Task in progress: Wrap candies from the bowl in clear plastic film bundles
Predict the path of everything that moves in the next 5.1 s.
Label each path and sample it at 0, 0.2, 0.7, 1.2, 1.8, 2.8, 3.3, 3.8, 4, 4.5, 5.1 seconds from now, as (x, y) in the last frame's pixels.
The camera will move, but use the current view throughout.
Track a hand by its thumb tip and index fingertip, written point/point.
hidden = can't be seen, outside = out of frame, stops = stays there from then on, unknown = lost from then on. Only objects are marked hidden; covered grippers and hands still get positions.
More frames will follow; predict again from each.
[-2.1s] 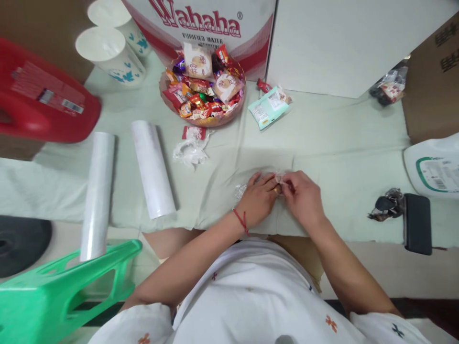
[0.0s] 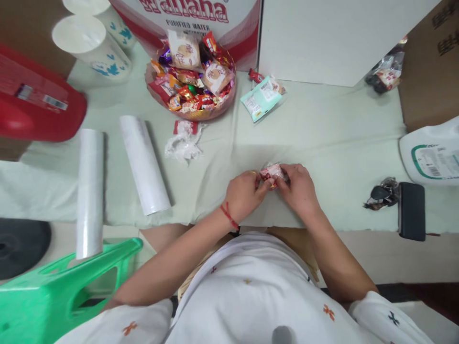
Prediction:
red candies in clear plastic film: (272, 175) (268, 174) (268, 186) (268, 188) (437, 62) (412, 33) stops
white paper cup with blue print: (93, 46) (93, 46) (93, 46) (93, 46) (93, 46) hidden hidden (141, 119) (150, 119) (98, 130) (64, 71)
bunch of crumpled plastic film scraps: hidden hidden hidden hidden hidden hidden hidden hidden hidden (165, 133) (156, 125)
left hand: (270, 180)/(262, 186) (271, 176)/(266, 178) (274, 184)/(268, 182) (270, 190)/(261, 185) (241, 200)/(238, 199) unknown
right hand: (277, 176)/(277, 168) (273, 175)/(272, 169) (273, 187)/(265, 184) (270, 201)/(270, 183) (433, 113)/(421, 114) (263, 209)/(260, 210) stops

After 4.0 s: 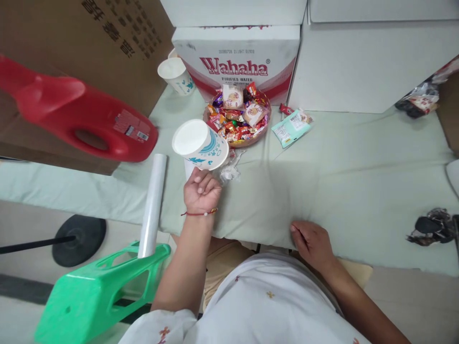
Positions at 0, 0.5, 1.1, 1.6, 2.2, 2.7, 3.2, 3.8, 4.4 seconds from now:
white paper cup with blue print: (201, 145) (170, 156) (157, 118) (174, 98) stops
piece of clear plastic film: hidden hidden (190, 229) (190, 229) (190, 229) (190, 229) (218, 220) (248, 209) (280, 212)
left hand: (197, 169)/(193, 179) (186, 167)/(184, 186) (154, 119)/(154, 126) (182, 106)/(181, 99) (220, 198)/(222, 206) (221, 204)/(225, 202) (209, 194)/(206, 179) (244, 212)/(243, 203) (265, 217)/(266, 213)
right hand: (294, 229)/(290, 231) (293, 228)/(291, 230) (294, 229)/(290, 230) (294, 229)/(291, 232) (294, 229)/(290, 231) (294, 229)/(289, 230) (293, 229)/(289, 229) (287, 226)/(282, 222) (285, 214)/(282, 214)

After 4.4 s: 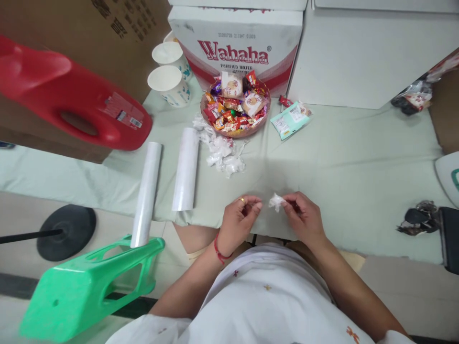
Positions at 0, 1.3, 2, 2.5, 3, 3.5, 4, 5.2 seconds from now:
piece of clear plastic film: (277, 202) (274, 214) (285, 209) (289, 209) (277, 216) (282, 209) (277, 213) (296, 206)
left hand: (262, 206)/(263, 203) (273, 215)/(269, 212) (276, 208)/(274, 210) (261, 204)/(255, 209) (269, 208)/(263, 217) (261, 204)/(266, 210) (284, 216)/(273, 222) (273, 206)/(270, 213)
right hand: (282, 204)/(279, 204) (284, 216)/(282, 209) (302, 203)/(302, 210) (323, 205)/(322, 217) (287, 217)/(282, 218) (291, 205)/(288, 211) (285, 206)/(281, 209) (318, 193)/(300, 201)

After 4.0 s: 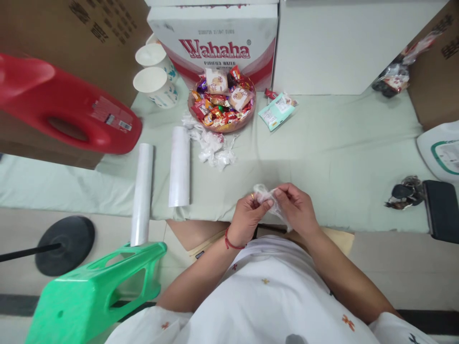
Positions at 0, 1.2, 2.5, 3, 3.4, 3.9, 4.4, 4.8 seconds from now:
piece of clear plastic film: (269, 198) (286, 189) (280, 185) (273, 184) (270, 186) (295, 190) (282, 186) (282, 195)
left hand: (275, 199)/(266, 207) (263, 190)/(263, 199) (275, 191)/(267, 199) (265, 185)/(261, 196) (273, 195)/(270, 213) (266, 204)/(256, 210) (286, 194)/(280, 201) (281, 195)/(278, 201)
right hand: (275, 191)/(273, 195) (305, 174)/(290, 185) (296, 177)/(291, 185) (288, 188)/(292, 197) (283, 195)/(286, 203) (312, 185)/(312, 192) (281, 214)/(275, 209) (290, 200)/(287, 195)

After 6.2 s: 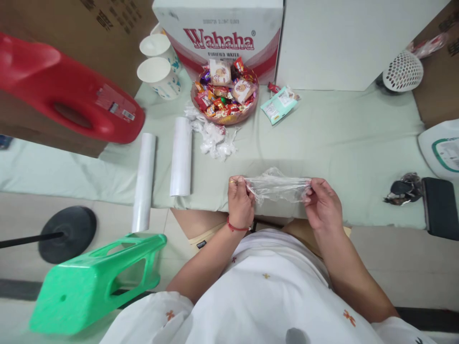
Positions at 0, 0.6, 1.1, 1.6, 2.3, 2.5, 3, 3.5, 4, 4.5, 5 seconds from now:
piece of clear plastic film: (277, 187) (265, 189) (270, 187) (277, 188) (282, 188) (277, 189) (278, 194) (271, 179) (270, 180) (269, 179) (274, 182)
left hand: (244, 172)/(244, 184) (247, 180)/(247, 188) (232, 180)/(242, 182) (256, 168)/(258, 173) (252, 173)/(251, 181) (233, 173)/(232, 179) (284, 171)/(281, 172) (253, 159)/(253, 167) (245, 165)/(245, 172) (245, 166)/(245, 177) (242, 166)/(243, 174)
right hand: (310, 180)/(311, 186) (275, 176)/(277, 175) (301, 163)/(301, 172) (303, 166)/(303, 174) (318, 165)/(316, 172) (314, 165)/(315, 170) (305, 167)/(305, 169) (309, 168)/(311, 165) (300, 164)/(302, 169) (295, 175)/(291, 177) (301, 196)/(302, 202)

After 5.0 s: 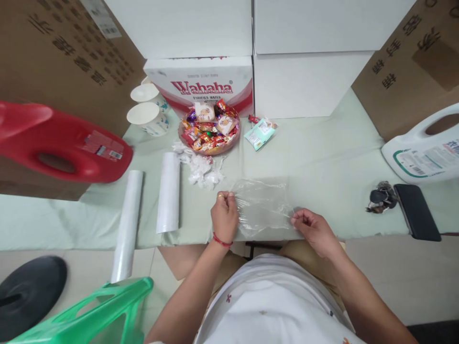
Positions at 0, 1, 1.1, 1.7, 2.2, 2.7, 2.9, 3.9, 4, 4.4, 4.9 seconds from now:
piece of clear plastic film: (263, 205) (263, 201) (264, 203) (266, 203) (265, 205) (278, 201) (289, 206) (280, 192) (281, 192) (280, 194) (280, 190)
left hand: (231, 194)/(232, 200) (233, 197)/(236, 200) (233, 197)/(235, 201) (234, 198)/(237, 201) (238, 200)/(241, 202) (255, 207)/(260, 199) (275, 210)/(275, 198) (265, 182)/(264, 187) (264, 179)/(261, 185) (253, 176)/(249, 183) (243, 180)/(245, 183)
right hand: (289, 217)/(292, 222) (275, 167)/(281, 171) (276, 166)/(281, 173) (281, 172)/(286, 177) (264, 184)/(265, 185) (266, 178)/(266, 179) (267, 176)/(268, 178) (280, 220)/(279, 212) (284, 223)/(281, 220) (291, 227)/(287, 226) (266, 199)/(261, 185)

